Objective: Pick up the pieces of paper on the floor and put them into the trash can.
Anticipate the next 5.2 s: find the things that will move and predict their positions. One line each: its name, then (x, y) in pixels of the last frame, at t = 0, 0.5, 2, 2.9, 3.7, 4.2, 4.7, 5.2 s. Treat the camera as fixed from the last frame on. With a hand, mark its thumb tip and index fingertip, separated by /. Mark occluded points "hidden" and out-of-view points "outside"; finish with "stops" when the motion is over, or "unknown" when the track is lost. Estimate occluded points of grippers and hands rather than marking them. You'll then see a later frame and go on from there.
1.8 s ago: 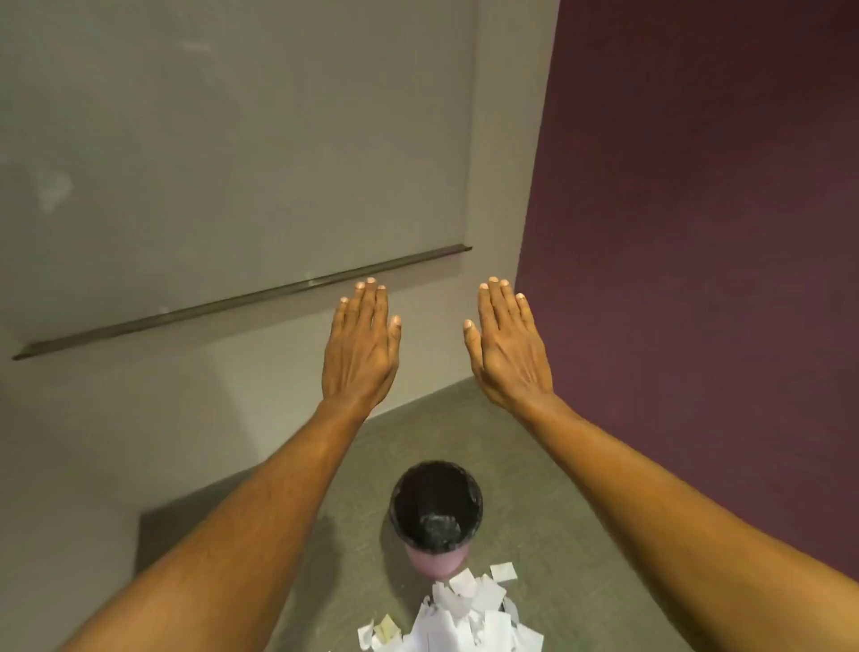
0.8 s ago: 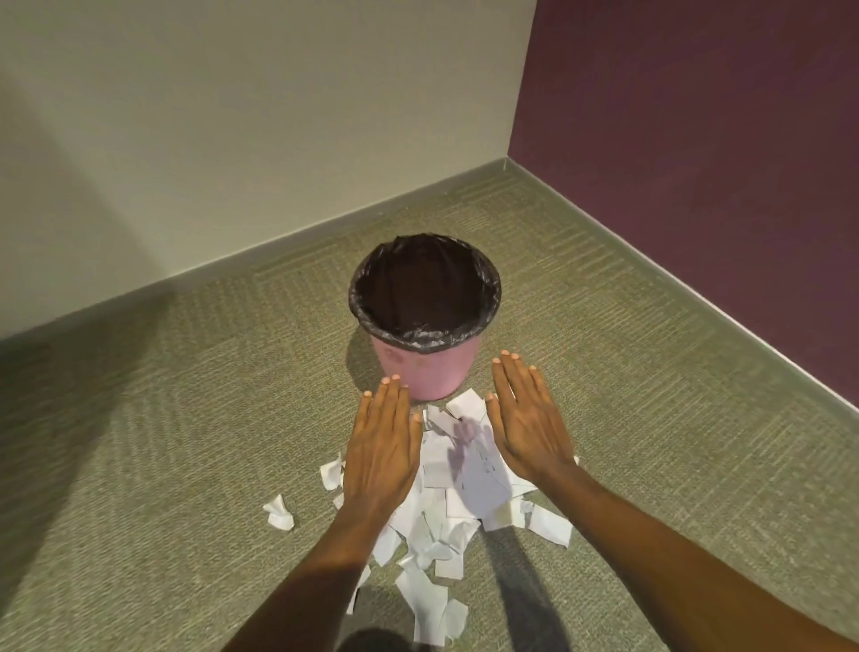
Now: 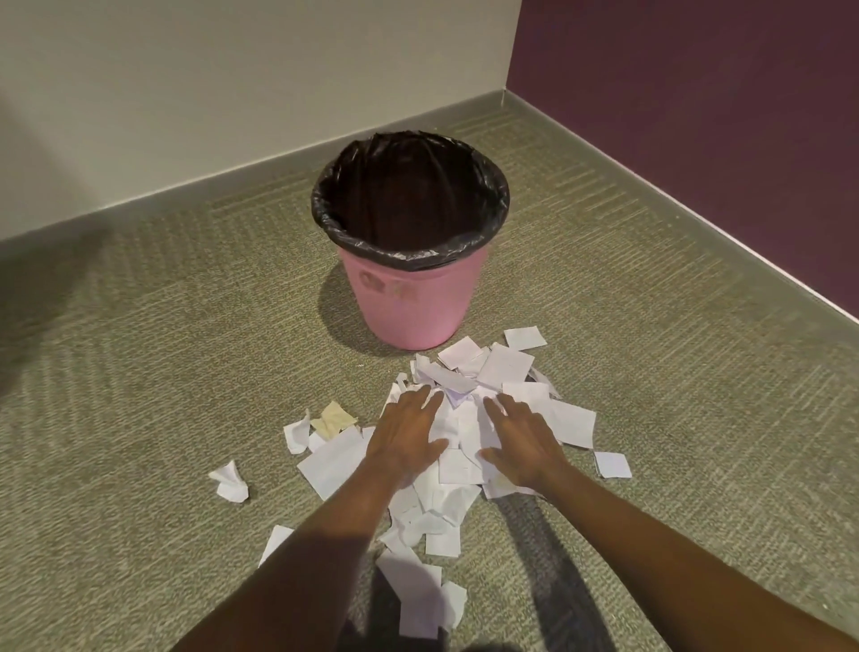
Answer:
white paper piece: (526, 395) (526, 395) (526, 395) (526, 421) (523, 420) (459, 210) hidden hidden
white paper slip: hidden hidden hidden hidden (433, 436) (357, 175) hidden hidden
left hand: (444, 438)/(436, 388) (435, 460)/(437, 430) (331, 268)/(332, 294) (433, 449)/(424, 406) (421, 423)/(410, 425) (351, 168)/(339, 167) (345, 299)/(342, 336) (452, 460)/(425, 410)
right hand: (479, 447)/(489, 395) (488, 449)/(489, 433) (532, 295)/(529, 303) (545, 425)/(550, 425) (539, 416)/(546, 418) (482, 211)/(491, 220) (503, 343)/(503, 348) (506, 440)/(509, 421)

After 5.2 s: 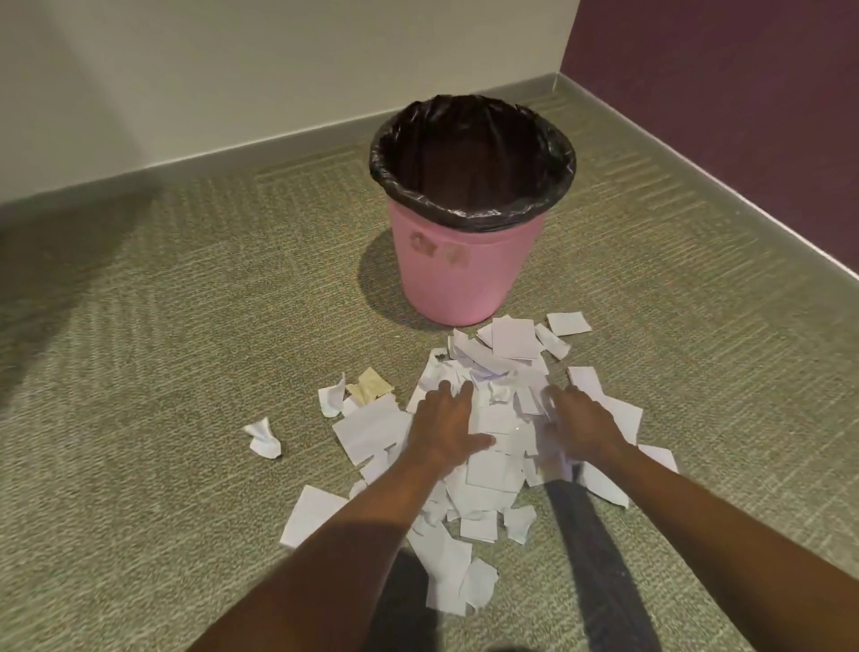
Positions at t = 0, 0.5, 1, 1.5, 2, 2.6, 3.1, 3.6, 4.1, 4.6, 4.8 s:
white paper piece: (574, 414) (565, 411) (587, 371) (534, 129) hidden hidden hidden hidden hidden hidden hidden
small bunch of white paper scraps: hidden (450, 376) (439, 354) (439, 136) hidden hidden hidden hidden hidden hidden hidden
bunch of white paper scraps: hidden hidden hidden hidden hidden hidden (462, 409) (486, 425) (473, 365) (433, 181) (422, 139)
bunch of white paper scraps: hidden hidden hidden hidden hidden hidden (506, 405) (528, 413) (546, 342) (535, 154) (518, 147)
left hand: (491, 436)/(465, 383) (467, 424)/(464, 400) (462, 366)/(461, 361) (454, 66)/(439, 78) (408, 123)/(416, 144) (457, 434)/(432, 411) (474, 424)/(436, 386) (496, 434)/(470, 410) (454, 350)/(444, 354) (400, 171)/(392, 157) (397, 139)/(379, 128)
right hand: (548, 422)/(551, 403) (584, 409)/(567, 405) (588, 366)/(591, 347) (528, 133)/(534, 129) (539, 189)/(527, 205) (504, 421)/(499, 359) (524, 404)/(508, 393) (528, 403)/(530, 415) (559, 310)/(552, 305) (552, 137)/(554, 134) (536, 146)/(540, 139)

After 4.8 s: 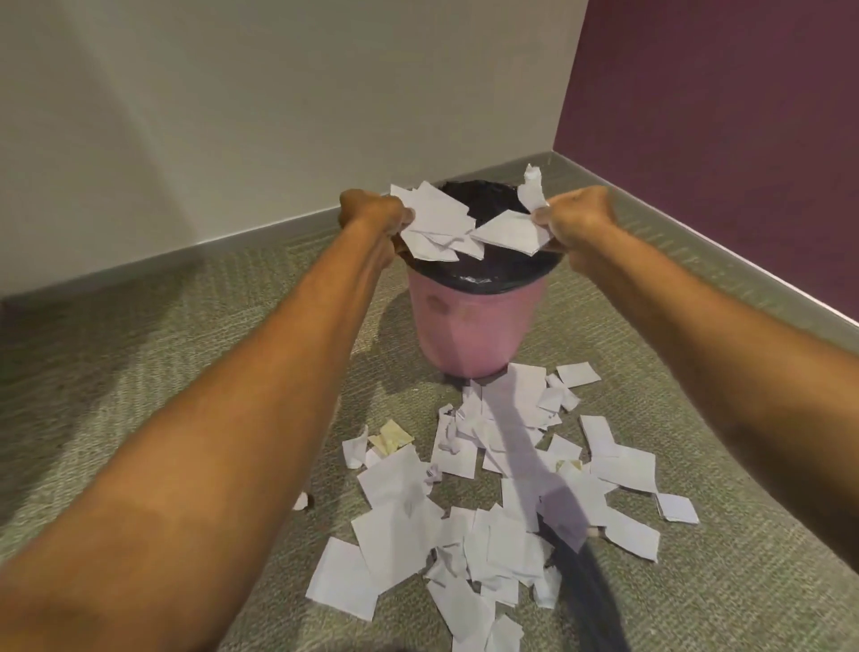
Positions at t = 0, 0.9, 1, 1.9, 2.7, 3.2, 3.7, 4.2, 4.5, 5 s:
bunch of white paper scraps: (397, 514) (397, 514) (397, 514) (438, 463) (428, 210) (458, 244) hidden hidden hidden hidden
bunch of white and yellow paper scraps: (574, 495) (574, 495) (574, 495) (541, 426) (532, 230) (508, 222) hidden hidden hidden hidden
bunch of white paper scraps: hidden hidden hidden hidden hidden hidden hidden (473, 428) (454, 444) (464, 441)
left hand: (416, 223)/(400, 215) (421, 512)/(395, 444) (423, 531)/(405, 442) (430, 437)/(430, 436) (424, 216)/(403, 200) (452, 199)/(430, 203) (363, 295)/(365, 309) (440, 448)/(397, 418) (432, 463)/(400, 437) (421, 455)/(405, 430)
right hand: (532, 223)/(535, 217) (562, 516)/(549, 446) (564, 526)/(544, 449) (550, 427)/(548, 399) (537, 234)/(545, 217) (521, 222)/(535, 212) (536, 316)/(532, 319) (478, 453)/(480, 396) (450, 453)/(431, 410) (483, 418)/(473, 409)

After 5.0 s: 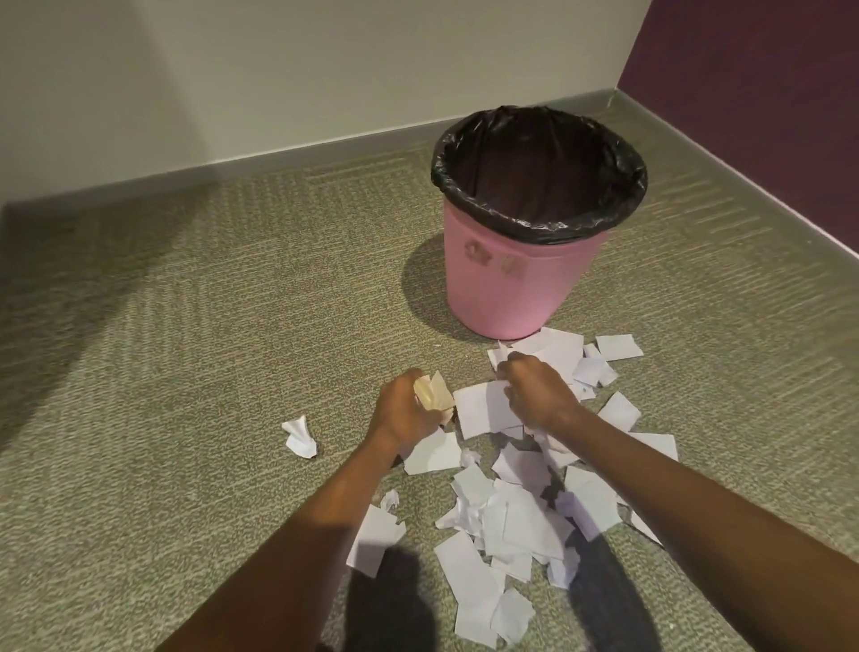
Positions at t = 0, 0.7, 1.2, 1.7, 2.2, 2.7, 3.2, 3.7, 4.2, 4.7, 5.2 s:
crumpled yellow paper: (434, 394) (480, 134) (546, 121) hidden hidden hidden hidden hidden hidden hidden hidden
bunch of white paper scraps: (487, 407) (572, 204) (573, 124) (547, 195) hidden hidden hidden hidden hidden hidden hidden
bunch of white paper scraps: hidden (510, 516) (510, 516) (510, 516) (510, 516) (510, 516) (513, 512) (526, 496) (546, 328) (520, 128) hidden
bunch of white paper scraps: hidden (562, 433) (562, 433) (562, 433) (562, 433) (562, 433) (545, 440) (592, 435) (672, 383) (628, 173) hidden
left hand: (440, 417)/(424, 389) (476, 179)/(449, 154) (542, 164)/(508, 143) (512, 160)/(485, 120) (453, 376)/(440, 390) (521, 532)/(503, 453) (494, 509)/(502, 484) (488, 485)/(485, 465) (490, 347)/(485, 329) (498, 164)/(493, 144) (508, 141)/(498, 145)
right hand: (511, 385)/(500, 374) (613, 198)/(619, 182) (613, 146)/(612, 138) (580, 144)/(573, 143) (587, 321)/(585, 327) (544, 440)/(576, 412) (570, 440)/(560, 416) (601, 427)/(601, 402) (679, 379)/(682, 365) (639, 179)/(653, 170) (636, 166)/(625, 161)

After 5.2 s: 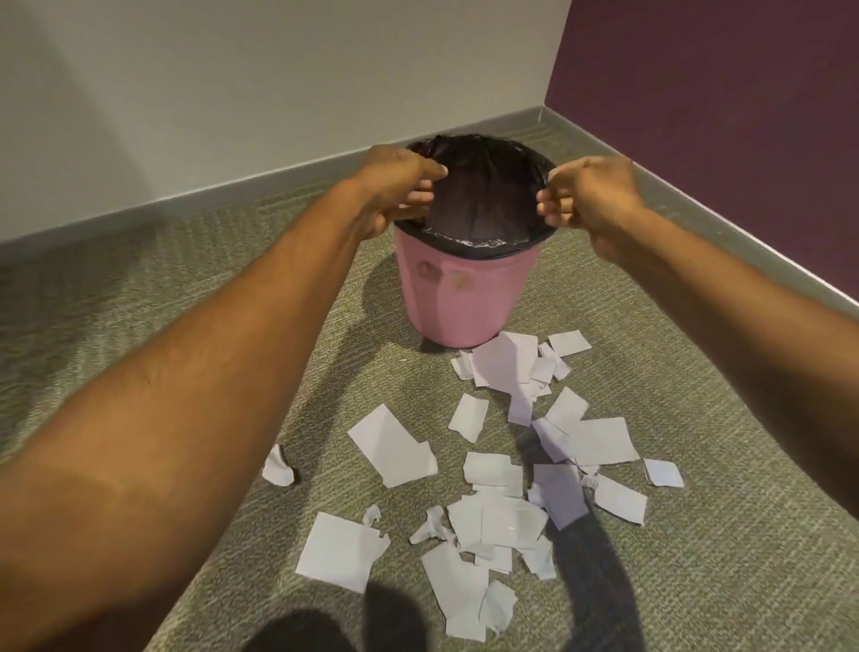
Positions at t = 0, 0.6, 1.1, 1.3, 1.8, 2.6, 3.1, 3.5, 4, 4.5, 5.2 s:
bunch of white paper scraps: (497, 520) (497, 520) (511, 519) (507, 522) (500, 495) (446, 190) (462, 163) hidden hidden hidden hidden
bunch of white paper scraps: (557, 493) (557, 493) (536, 506) (533, 511) (565, 488) (580, 233) (525, 181) hidden hidden hidden hidden
crumpled white paper: (277, 468) (277, 468) (277, 468) (277, 468) (277, 468) (277, 468) (277, 468) (277, 468) (276, 470) (319, 465) (387, 448)
small bunch of white paper scraps: hidden hidden hidden hidden hidden (479, 413) (479, 413) (479, 413) (462, 420) (470, 450) (490, 449)
left hand: (444, 172)/(437, 174) (510, 560)/(496, 487) (486, 528)/(498, 496) (487, 526)/(494, 494) (470, 506)/(467, 490) (438, 226)/(422, 207) (456, 165)/(433, 147) (366, 191)/(365, 214) (290, 479)/(265, 464) (318, 459)/(310, 472) (379, 453)/(376, 449)
right hand: (556, 186)/(547, 182) (554, 533)/(552, 452) (532, 536)/(522, 483) (528, 525)/(520, 494) (548, 482)/(561, 486) (560, 230)/(563, 222) (512, 182)/(527, 169) (537, 218)/(529, 218) (468, 448)/(459, 401) (483, 449)/(470, 430) (494, 438)/(486, 431)

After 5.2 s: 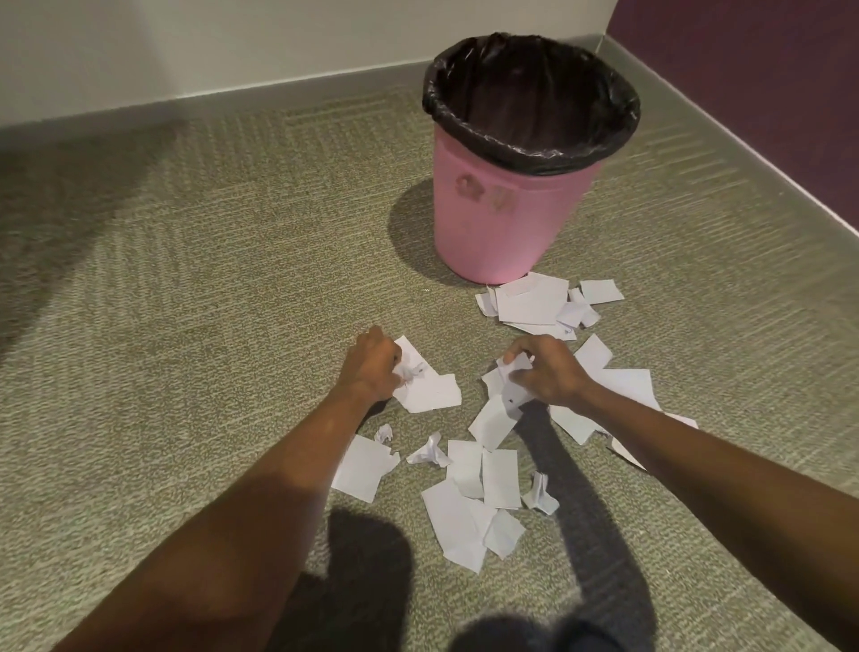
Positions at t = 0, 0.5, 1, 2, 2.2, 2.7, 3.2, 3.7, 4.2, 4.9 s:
crumpled white paper: (407, 368) (413, 296) outside hidden hidden hidden hidden hidden hidden hidden
rectangular white paper piece: (413, 368) (424, 319) (502, 81) hidden hidden hidden hidden hidden hidden hidden
small bunch of white paper scraps: (513, 380) (542, 309) (607, 73) hidden hidden hidden hidden hidden hidden hidden
small white paper piece: (435, 393) (435, 393) (435, 393) (435, 393) (435, 393) (458, 391) (461, 389) (449, 401) (447, 441) (447, 443)
white paper slip: (494, 422) (494, 422) (494, 422) (494, 422) (494, 422) (500, 430) (552, 490) (508, 484) (495, 499) (506, 462)
left hand: (396, 377)/(393, 372) (413, 305)/(407, 303) (484, 53)/(466, 44) (437, 385)/(448, 336) (445, 411)/(460, 360) (436, 383)/(452, 370) (430, 384)/(455, 369) (476, 496)/(473, 419) (448, 486)/(472, 463) (463, 505)/(480, 456)
right hand: (515, 374)/(508, 366) (536, 301)/(536, 287) (602, 89)/(612, 63) (521, 420)/(486, 379) (501, 436)/(466, 394) (517, 418)/(496, 416) (544, 494)/(538, 465) (494, 546)/(494, 445) (512, 515)/(486, 468) (536, 467)/(516, 463)

